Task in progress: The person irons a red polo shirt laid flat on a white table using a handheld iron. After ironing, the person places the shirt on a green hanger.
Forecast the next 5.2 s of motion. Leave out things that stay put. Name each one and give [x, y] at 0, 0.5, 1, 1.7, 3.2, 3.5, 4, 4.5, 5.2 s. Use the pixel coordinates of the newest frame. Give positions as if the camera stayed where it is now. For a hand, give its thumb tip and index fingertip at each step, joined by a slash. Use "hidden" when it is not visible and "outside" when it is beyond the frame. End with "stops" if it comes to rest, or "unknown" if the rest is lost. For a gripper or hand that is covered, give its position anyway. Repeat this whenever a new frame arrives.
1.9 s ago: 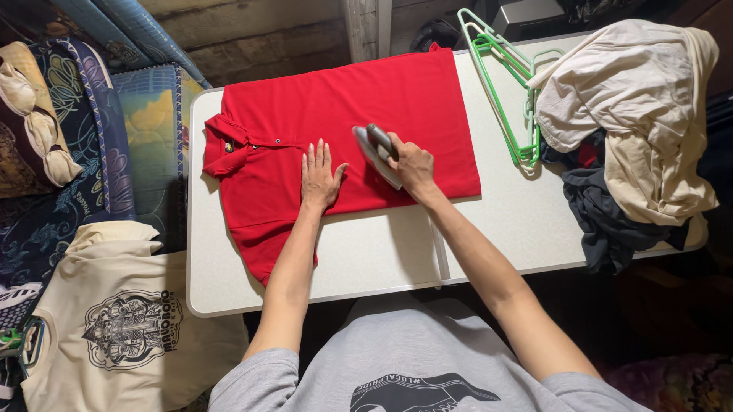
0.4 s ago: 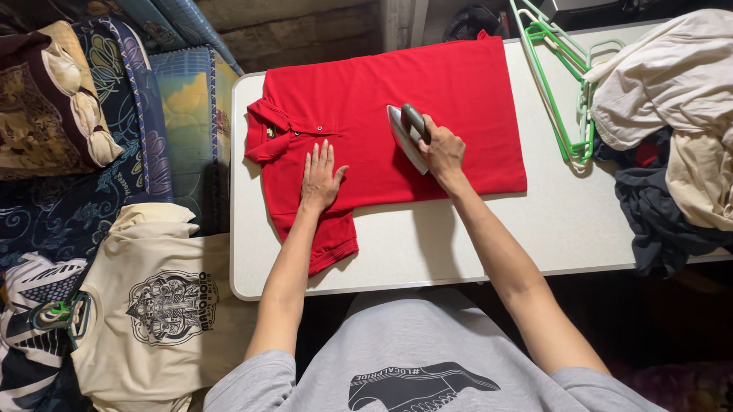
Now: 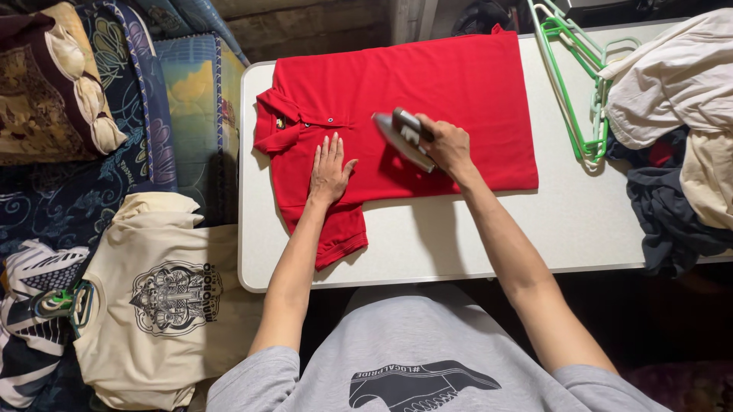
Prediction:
grey handheld iron: [407, 138] [396, 151] [392, 152] [381, 151] [346, 159] [348, 159] [351, 157] [354, 168] [344, 162]
left hand: [355, 163]/[338, 139] [350, 165]/[335, 141] [336, 170]/[314, 145] [338, 171]/[326, 146] [337, 175]/[314, 149] [319, 169]/[303, 149] [315, 172]/[302, 153] [312, 172]/[300, 153] [325, 176]/[297, 152]
right hand: [421, 138]/[417, 116] [413, 146]/[402, 128] [406, 150]/[398, 130] [392, 148]/[390, 130] [347, 154]/[358, 139] [352, 157]/[357, 138] [354, 153]/[359, 135] [359, 166]/[353, 144] [350, 161]/[349, 138]

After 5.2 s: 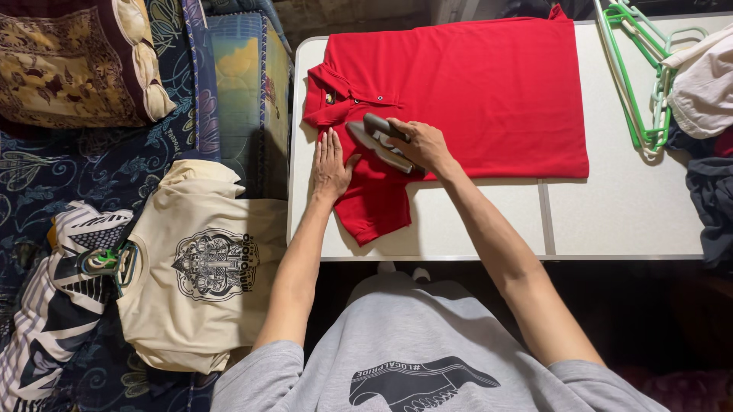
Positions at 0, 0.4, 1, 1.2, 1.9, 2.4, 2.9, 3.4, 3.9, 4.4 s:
grey handheld iron: [381, 142] [379, 139] [380, 151] [380, 151] [381, 156] [386, 159] [405, 154] [417, 150] [442, 152] [470, 156]
left hand: [359, 157]/[332, 131] [360, 158]/[332, 131] [362, 159]/[336, 132] [360, 157]/[336, 131] [357, 158]/[341, 132] [369, 153]/[350, 135] [371, 152]/[344, 132] [404, 155]/[397, 130] [402, 157]/[399, 136] [403, 159]/[401, 138]
right hand: [388, 141]/[388, 118] [383, 139]/[385, 117] [382, 150]/[373, 128] [384, 147]/[377, 128] [381, 152]/[379, 132] [385, 156]/[387, 134] [412, 153]/[419, 134] [424, 155]/[430, 125] [451, 156]/[455, 125] [475, 159]/[488, 133]

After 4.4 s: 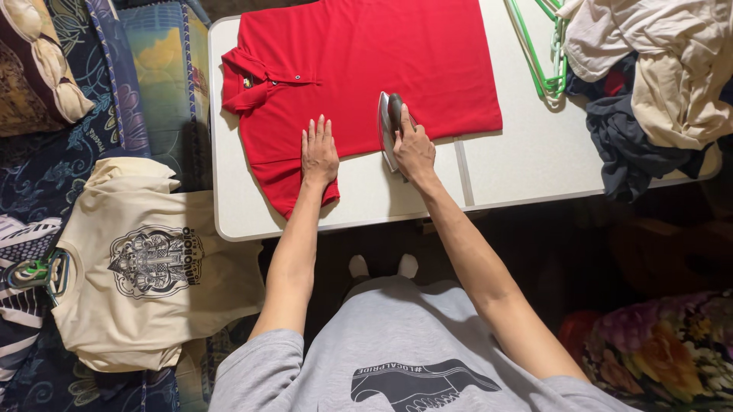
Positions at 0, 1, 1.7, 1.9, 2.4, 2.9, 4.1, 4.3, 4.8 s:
grey handheld iron: [393, 129] [418, 117] [425, 118] [438, 116] [471, 115] [474, 113] [509, 95] [475, 84] [445, 92]
left hand: [332, 141]/[327, 120] [366, 142]/[347, 120] [377, 139]/[358, 116] [372, 140]/[352, 117] [409, 131]/[400, 106] [422, 139]/[416, 116] [418, 119]/[406, 93] [415, 127]/[397, 92] [407, 120]/[400, 94]
right hand: [398, 132]/[406, 105] [422, 119]/[435, 90] [431, 120]/[441, 91] [441, 117]/[456, 90] [474, 115]/[494, 86] [480, 115]/[498, 85] [510, 101]/[535, 76] [482, 90]/[504, 61] [453, 92]/[462, 64]

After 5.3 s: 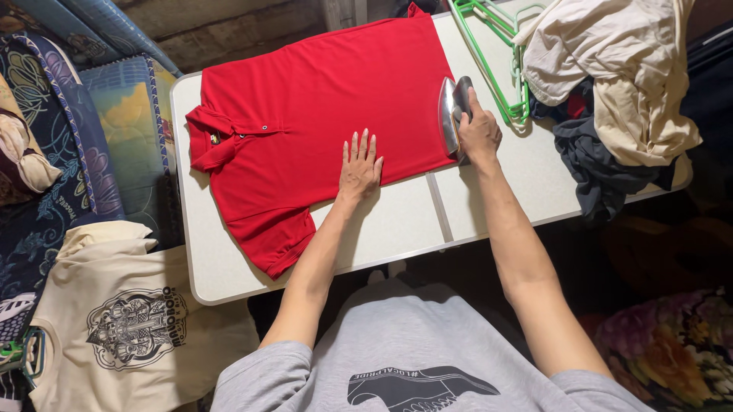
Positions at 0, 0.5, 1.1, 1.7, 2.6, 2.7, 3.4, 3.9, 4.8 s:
grey handheld iron: [455, 116] [457, 99] [402, 124] [434, 112] [386, 135] [387, 129] [375, 140] [369, 137] [354, 136]
left hand: [381, 159]/[372, 136] [369, 145]/[359, 125] [363, 143]/[346, 125] [363, 142]/[347, 125] [358, 146]/[342, 127] [357, 145]/[341, 126] [318, 150]/[295, 135] stops
right hand: [463, 116]/[472, 88] [460, 106]/[473, 78] [410, 123]/[411, 99] [435, 107]/[454, 78] [391, 129]/[387, 101] [390, 124]/[392, 97] [381, 136]/[373, 108] [372, 134]/[366, 108] [358, 134]/[356, 114]

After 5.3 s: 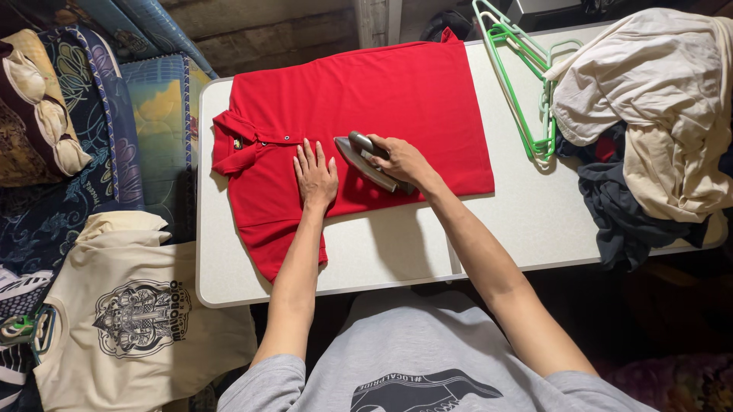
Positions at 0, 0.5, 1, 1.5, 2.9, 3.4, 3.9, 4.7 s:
grey handheld iron: [369, 161] [363, 164] [365, 156] [361, 159] [345, 167] [338, 174] [337, 168] [326, 168]
left hand: [333, 161]/[317, 142] [334, 160]/[313, 143] [306, 162]/[286, 148] [307, 165]/[288, 149] [304, 176]/[292, 157] [307, 179]/[289, 157] [299, 175]/[283, 156] [300, 176]/[276, 156]
right hand: [369, 158]/[367, 136] [366, 161]/[364, 140] [367, 155]/[368, 133] [363, 157]/[363, 135] [346, 163]/[346, 141] [339, 173]/[336, 150] [337, 165]/[337, 141] [328, 165]/[326, 143]

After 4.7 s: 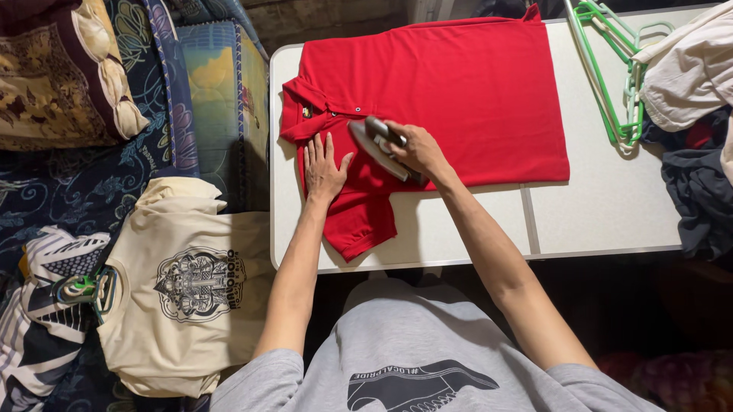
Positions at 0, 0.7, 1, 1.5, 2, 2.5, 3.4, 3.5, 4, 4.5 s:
grey handheld iron: [383, 148] [371, 159] [365, 149] [355, 157] [351, 155] [347, 155] [352, 184] [360, 186] [408, 170] [455, 152]
left hand: [350, 154]/[326, 132] [332, 156]/[311, 140] [324, 156]/[300, 132] [321, 157]/[304, 133] [303, 154]/[298, 135] [299, 158]/[300, 135] [298, 162]/[299, 135] [297, 164]/[297, 136] [366, 147]/[352, 135] [445, 150]/[441, 139]
right hand: [385, 144]/[385, 121] [376, 158]/[371, 135] [369, 146]/[365, 121] [358, 156]/[351, 132] [353, 154]/[349, 131] [349, 153]/[344, 127] [365, 172]/[343, 166] [374, 175]/[350, 168] [422, 169]/[407, 148] [477, 159]/[477, 132]

